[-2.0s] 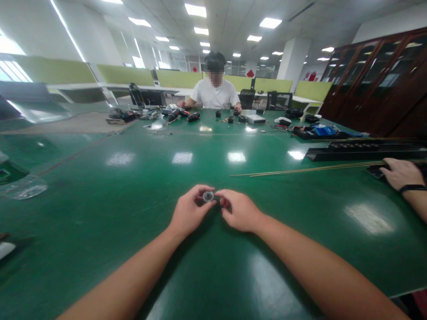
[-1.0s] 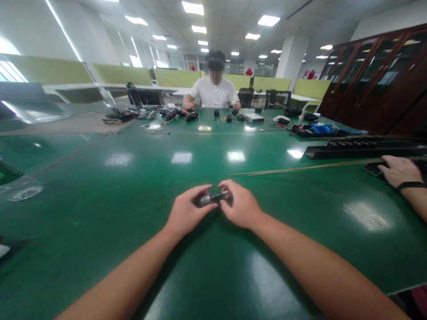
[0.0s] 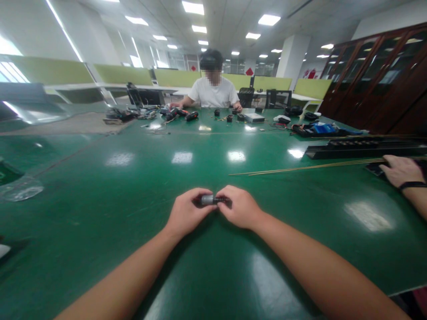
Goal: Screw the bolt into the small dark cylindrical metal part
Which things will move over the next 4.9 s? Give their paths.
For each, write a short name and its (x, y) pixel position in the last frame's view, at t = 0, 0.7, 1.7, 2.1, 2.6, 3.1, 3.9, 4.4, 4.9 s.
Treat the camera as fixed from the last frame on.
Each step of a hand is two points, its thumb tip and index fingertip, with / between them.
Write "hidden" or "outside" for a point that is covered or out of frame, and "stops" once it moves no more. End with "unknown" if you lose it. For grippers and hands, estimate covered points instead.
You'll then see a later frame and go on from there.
small dark cylindrical metal part with bolt: (209, 200) (209, 199) (208, 198) (207, 197) (205, 196) (200, 193) (184, 199) (120, 241) outside
left hand: (216, 205)/(212, 196) (215, 205)/(211, 195) (214, 204)/(211, 194) (213, 203)/(209, 193) (211, 202)/(207, 192) (209, 197)/(203, 190) (196, 205)/(188, 195) unknown
right hand: (220, 204)/(216, 201) (219, 204)/(217, 201) (220, 201)/(220, 201) (221, 201)/(220, 200) (222, 199)/(222, 198) (225, 192)/(225, 193) (221, 208)/(223, 205) (220, 211)/(222, 208) (217, 207)/(219, 207)

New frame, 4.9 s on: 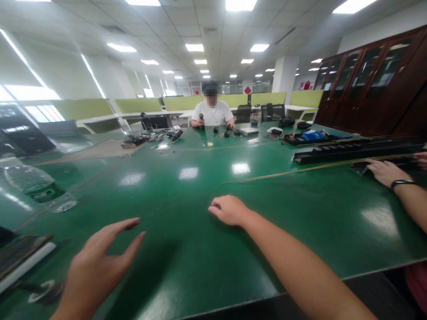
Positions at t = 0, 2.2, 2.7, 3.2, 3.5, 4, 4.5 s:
small dark cylindrical metal part with bolt: (44, 292) hidden hidden (129, 211) (181, 184) (209, 204) (208, 208)
right hand: (210, 210)/(212, 210) (219, 216)/(221, 212) (221, 214)/(223, 211) (220, 215)/(223, 211) (219, 215)/(221, 210) (212, 214)/(216, 211) (214, 213)/(216, 210)

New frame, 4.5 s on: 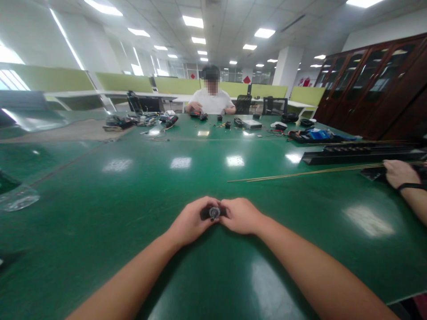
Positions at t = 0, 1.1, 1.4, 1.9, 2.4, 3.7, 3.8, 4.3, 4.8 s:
left hand: (217, 218)/(220, 209) (217, 211)/(219, 199) (215, 209)/(217, 198) (213, 210)/(214, 202) (216, 213)/(218, 205) stops

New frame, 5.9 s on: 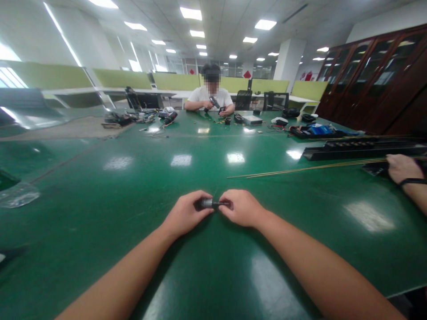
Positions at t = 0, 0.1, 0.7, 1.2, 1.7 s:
small dark cylindrical metal part with bolt: (209, 204) (209, 204) (207, 203) (206, 202) (199, 195)
left hand: (212, 209)/(212, 201) (212, 209)/(212, 201) (211, 208)/(211, 200) (210, 207)/(210, 199) (205, 199)/(202, 192)

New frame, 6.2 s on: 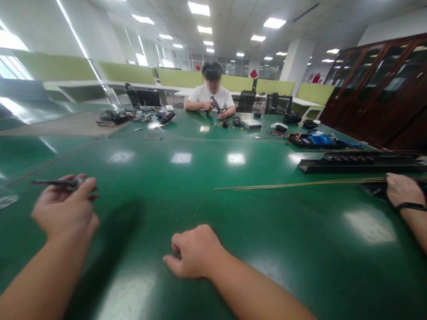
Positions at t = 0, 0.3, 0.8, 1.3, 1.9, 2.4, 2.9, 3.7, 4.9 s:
small dark cylindrical metal part with bolt: hidden (156, 190) (183, 208) (190, 216) (189, 220) (189, 219) (188, 220) (186, 220) (185, 218)
right hand: (164, 264)/(178, 254) (183, 251)/(190, 249) (198, 234)/(200, 226) (200, 227)/(200, 212) (200, 226)/(196, 217) (197, 225)/(196, 221) (197, 224)/(197, 222) (196, 224)/(197, 224) (198, 221)/(200, 220)

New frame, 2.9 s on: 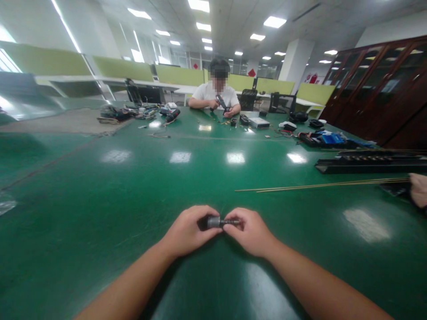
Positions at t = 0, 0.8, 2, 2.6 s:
right hand: (226, 227)/(225, 224) (226, 227)/(226, 226) (227, 224)/(228, 222) (231, 219)/(233, 219)

